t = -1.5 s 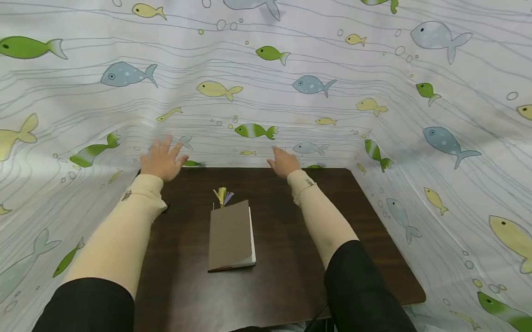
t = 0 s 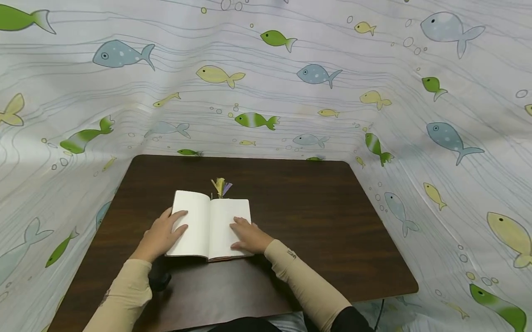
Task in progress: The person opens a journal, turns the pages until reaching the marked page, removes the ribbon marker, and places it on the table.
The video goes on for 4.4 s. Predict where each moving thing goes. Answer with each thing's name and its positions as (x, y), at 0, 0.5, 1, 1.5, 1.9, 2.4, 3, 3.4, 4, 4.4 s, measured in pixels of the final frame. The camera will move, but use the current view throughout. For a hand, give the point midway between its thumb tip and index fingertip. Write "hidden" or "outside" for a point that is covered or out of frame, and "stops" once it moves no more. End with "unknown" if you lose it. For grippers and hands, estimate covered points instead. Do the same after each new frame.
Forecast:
left hand: (183, 219) (177, 225) (177, 225) (176, 221) (168, 217) (170, 222) stops
right hand: (225, 237) (236, 241) (234, 237) (225, 218) (192, 252) (202, 248) (237, 238) (237, 237) (240, 231) (227, 220)

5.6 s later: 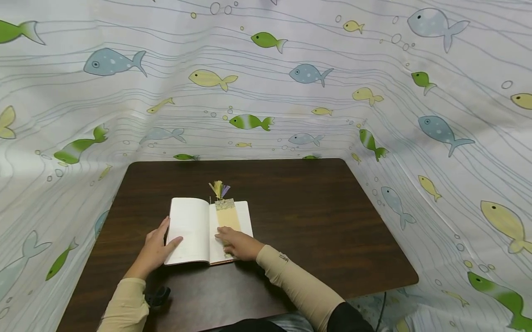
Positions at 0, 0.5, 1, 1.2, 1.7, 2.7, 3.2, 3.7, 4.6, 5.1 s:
cream bookmark with yellow tassel: (229, 226) (228, 228) (227, 228) (227, 228) (287, 204) (338, 206) stops
right hand: (213, 244) (221, 232) (222, 226) (222, 223) (283, 202) (316, 196) (235, 233) (237, 239) (216, 219) (194, 252)

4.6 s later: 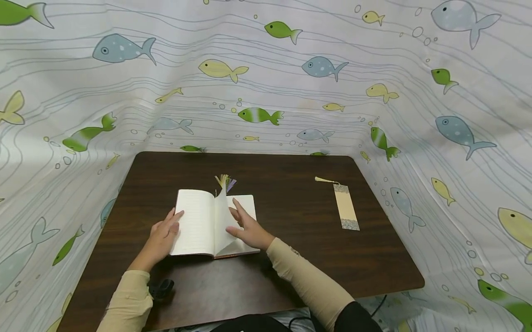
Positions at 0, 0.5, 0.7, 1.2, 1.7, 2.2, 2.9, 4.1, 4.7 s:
right hand: (223, 214) (200, 246) (201, 248) (224, 224) (223, 224) (218, 224) (231, 228) (199, 241) (236, 233)

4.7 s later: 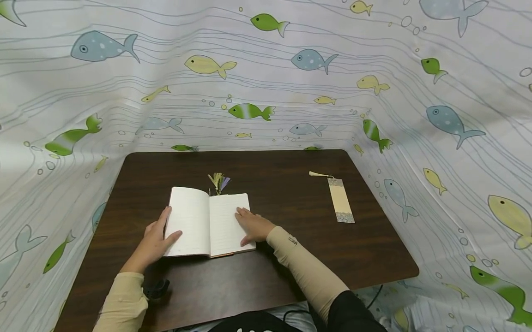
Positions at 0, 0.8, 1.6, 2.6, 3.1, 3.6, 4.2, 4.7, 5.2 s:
right hand: (230, 231) (232, 225) (197, 229) (208, 235) (236, 230) (235, 220) (209, 219) (193, 247) (215, 236)

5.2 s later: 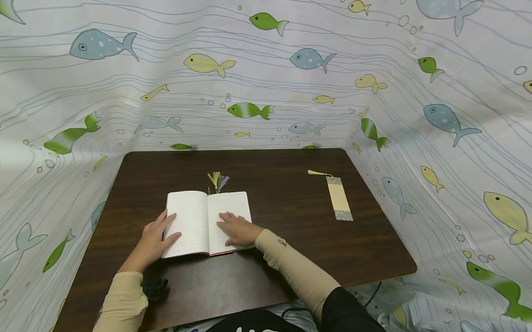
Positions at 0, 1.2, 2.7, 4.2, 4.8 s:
right hand: (214, 235) (238, 218) (193, 244) (235, 224) (208, 226)

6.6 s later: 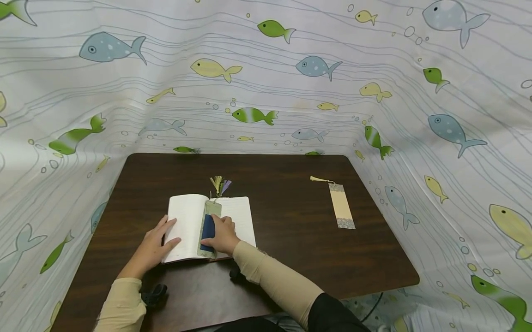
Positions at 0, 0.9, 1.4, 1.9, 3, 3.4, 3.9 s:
blue and green bookmark with green tassel: (209, 229) (256, 216) (316, 209) hidden (317, 207) stops
left hand: (172, 231) (172, 232) (171, 232) (171, 232) (174, 233) (172, 230) (163, 222)
right hand: (200, 229) (251, 216) (314, 207) unknown

